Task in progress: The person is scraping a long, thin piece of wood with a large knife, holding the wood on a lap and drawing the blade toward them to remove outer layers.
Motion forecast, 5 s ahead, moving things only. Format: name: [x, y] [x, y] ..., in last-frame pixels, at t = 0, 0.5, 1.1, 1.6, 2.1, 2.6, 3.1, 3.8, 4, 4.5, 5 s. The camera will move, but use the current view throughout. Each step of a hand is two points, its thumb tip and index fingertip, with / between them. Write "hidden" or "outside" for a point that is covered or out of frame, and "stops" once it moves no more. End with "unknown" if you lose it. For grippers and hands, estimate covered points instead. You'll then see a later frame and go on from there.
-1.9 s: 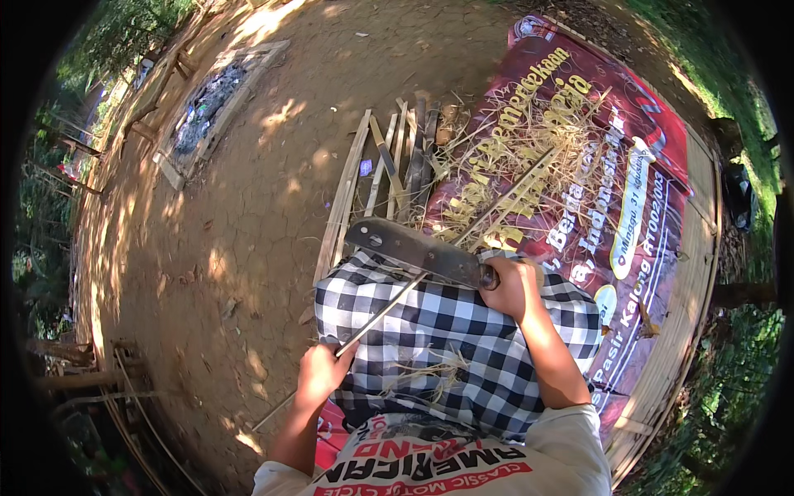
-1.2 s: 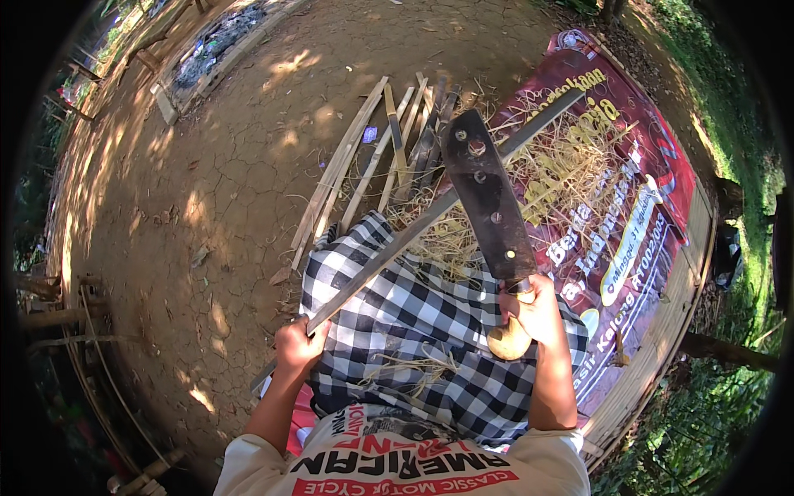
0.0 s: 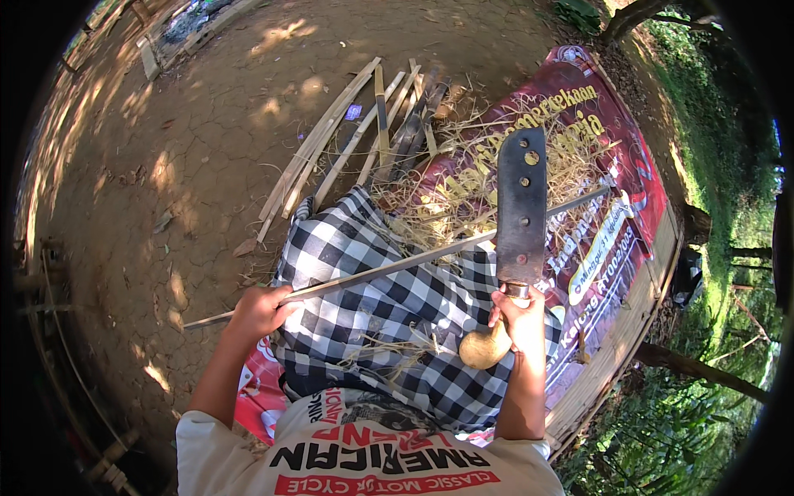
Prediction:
large knife with perforated blade and wooden handle: [521, 238] [517, 251] [491, 258] [484, 252] [500, 244] [456, 256] [482, 252] [482, 249] [479, 242] [490, 251] [460, 257]
long thin bamboo strip with dark skin: [409, 262] [406, 266] [393, 267] [398, 264] [400, 261] [387, 263] [388, 266] [392, 264] [391, 257] [392, 266] [385, 262]
right hand: [493, 295]/[500, 292] [497, 304]/[504, 300] [473, 313]/[477, 304] [471, 315]/[477, 307] [483, 304]/[486, 296] [445, 317]/[450, 311] [468, 309]/[476, 301] [467, 308]/[473, 301] [457, 299]/[464, 293] [478, 311]/[484, 300] [445, 317]/[450, 309]

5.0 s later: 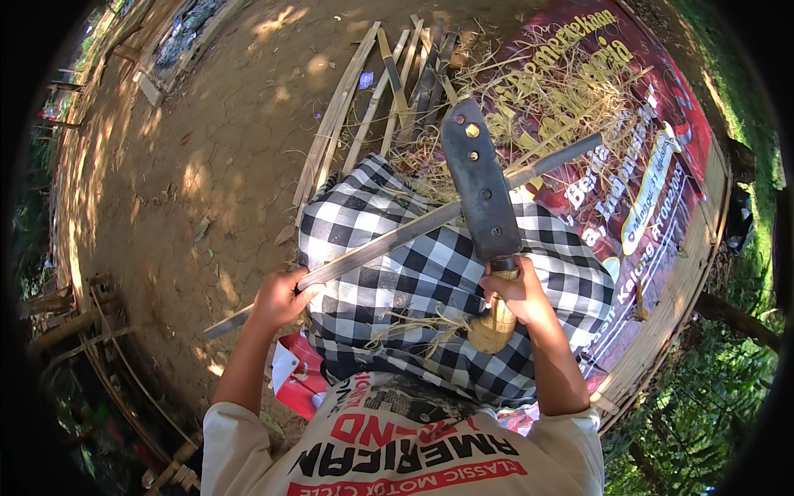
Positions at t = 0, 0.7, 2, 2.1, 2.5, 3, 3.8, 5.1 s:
large knife with perforated blade and wooden handle: [490, 213] [494, 212] [431, 240] [452, 224] [488, 211] [496, 206] [467, 223] [413, 248]
right hand: [481, 283]/[486, 273] [491, 284]/[495, 274] [447, 308]/[450, 300] [457, 297]/[461, 287] [472, 282]/[478, 273] [483, 277]/[489, 267] [459, 297]/[465, 284] [429, 315]/[432, 306]

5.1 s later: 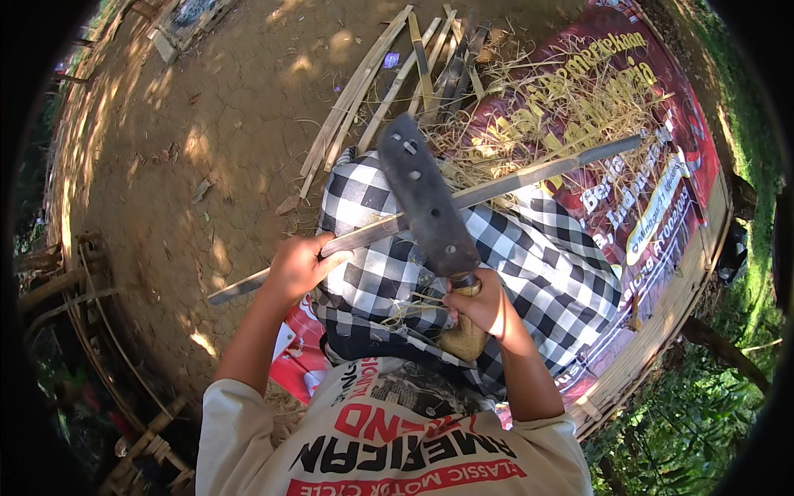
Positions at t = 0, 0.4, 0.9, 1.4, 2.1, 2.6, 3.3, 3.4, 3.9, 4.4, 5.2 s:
large knife with perforated blade and wooden handle: [439, 227] [438, 221] [549, 230] [632, 262] [613, 226] [581, 249] [588, 250] [593, 252] [589, 245] [601, 242] [565, 246]
long thin bamboo strip with dark skin: [424, 213] [437, 207] [455, 211] [529, 265] [521, 234] [530, 221] [524, 234] [528, 235] [525, 233] [528, 238] [519, 245]
left hand: [348, 258]/[340, 247] [345, 257]/[335, 252] [372, 257]/[353, 252] [472, 302]/[461, 270] [340, 294]/[322, 283] stops
right hand: [448, 297]/[452, 288] [445, 292]/[449, 283] [509, 284]/[516, 283] [566, 259]/[576, 265] [557, 252]/[565, 250] [560, 309]/[565, 310] [562, 307]/[568, 303] [566, 311]/[571, 305] [558, 305]/[563, 297] [566, 303]/[571, 295] [549, 312]/[553, 302]

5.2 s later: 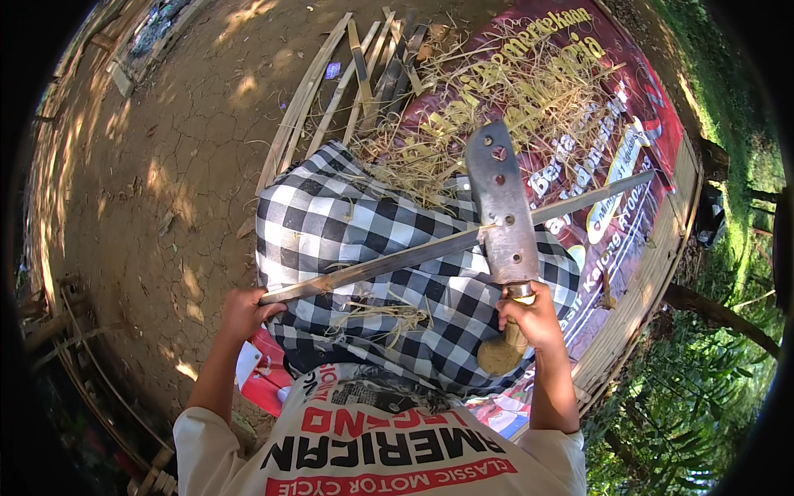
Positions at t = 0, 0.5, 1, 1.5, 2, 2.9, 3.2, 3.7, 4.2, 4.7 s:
large knife with perforated blade and wooden handle: [509, 236] [485, 237] [490, 234] [480, 230] [460, 238] [390, 260] [383, 264] [518, 224] [562, 206] [547, 202]
long thin bamboo strip with dark skin: [465, 239] [458, 235] [458, 236] [456, 234] [454, 235] [463, 229] [465, 229] [481, 214] [482, 208] [477, 213]
right hand: [499, 305]/[502, 295] [473, 308]/[477, 300] [478, 306]/[482, 297] [468, 303]/[473, 294] [457, 312]/[459, 300] [416, 329]/[418, 324] [402, 331]/[407, 325] [487, 299]/[494, 297] [527, 273]/[532, 275] [516, 275]/[521, 270]

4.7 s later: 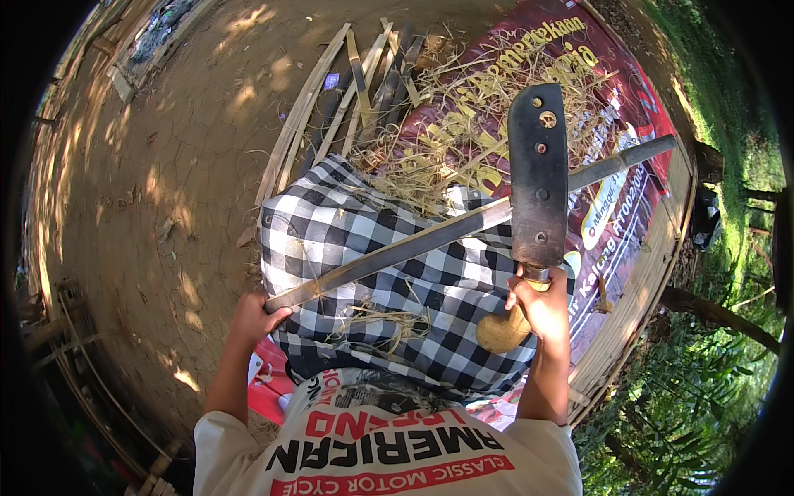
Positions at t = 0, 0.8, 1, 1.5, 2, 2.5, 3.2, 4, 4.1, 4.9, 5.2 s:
large knife with perforated blade and wooden handle: [538, 208] [495, 217] [396, 257] [479, 215] [385, 256] [399, 238] [376, 247] [451, 209] [471, 196] [426, 210] [425, 210]
long thin bamboo strip with dark skin: [471, 222] [460, 222] [464, 221] [452, 216] [451, 217] [451, 217] [449, 219] [451, 174] [447, 177] stops
left hand: [289, 313]/[271, 312] [291, 315]/[278, 315] [289, 313]/[273, 312] [292, 314]/[272, 317] [294, 312]/[275, 312] [292, 317]/[278, 313] [298, 318]/[284, 312] [307, 288]/[289, 286] [310, 286]/[292, 284] [309, 290]/[295, 282] [308, 293]/[293, 285]
right hand: [511, 280]/[516, 275] [473, 293]/[477, 288] [428, 324]/[431, 318] [460, 293]/[465, 290] [407, 320]/[409, 313] [417, 311]/[420, 308] [401, 313]/[406, 306] [438, 276]/[447, 277] [449, 268]/[457, 269] [423, 284]/[429, 277] [418, 280]/[425, 274]

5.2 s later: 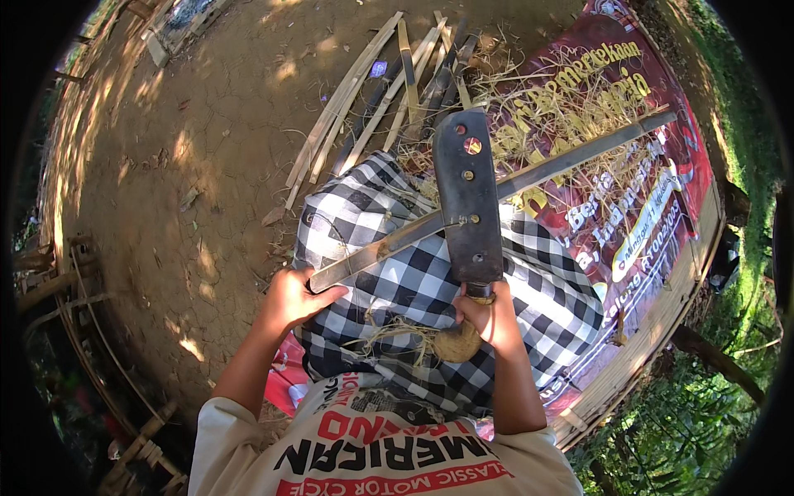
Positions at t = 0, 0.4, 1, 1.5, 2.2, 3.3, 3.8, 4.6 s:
large knife with perforated blade and wooden handle: [473, 226] [459, 226] [417, 239] [433, 231] [551, 251] [414, 262] [488, 190] [618, 182]
long thin bamboo strip with dark skin: [494, 193] [494, 193] [496, 193] [496, 184] [518, 204] [496, 180] [479, 182] [492, 190]
left hand: [339, 293]/[323, 282] [344, 295]/[327, 281] [348, 295]/[332, 280] [348, 292]/[330, 280] [337, 289]/[318, 282] [315, 304]/[301, 318] [313, 308]/[307, 308] [309, 323]/[295, 321]
right hand: [455, 297]/[463, 292] [460, 301]/[465, 297] [431, 312]/[435, 308] [427, 309]/[429, 303] [506, 300]/[512, 300] [461, 293]/[472, 274] [523, 245]/[527, 241] [585, 224]/[586, 226]

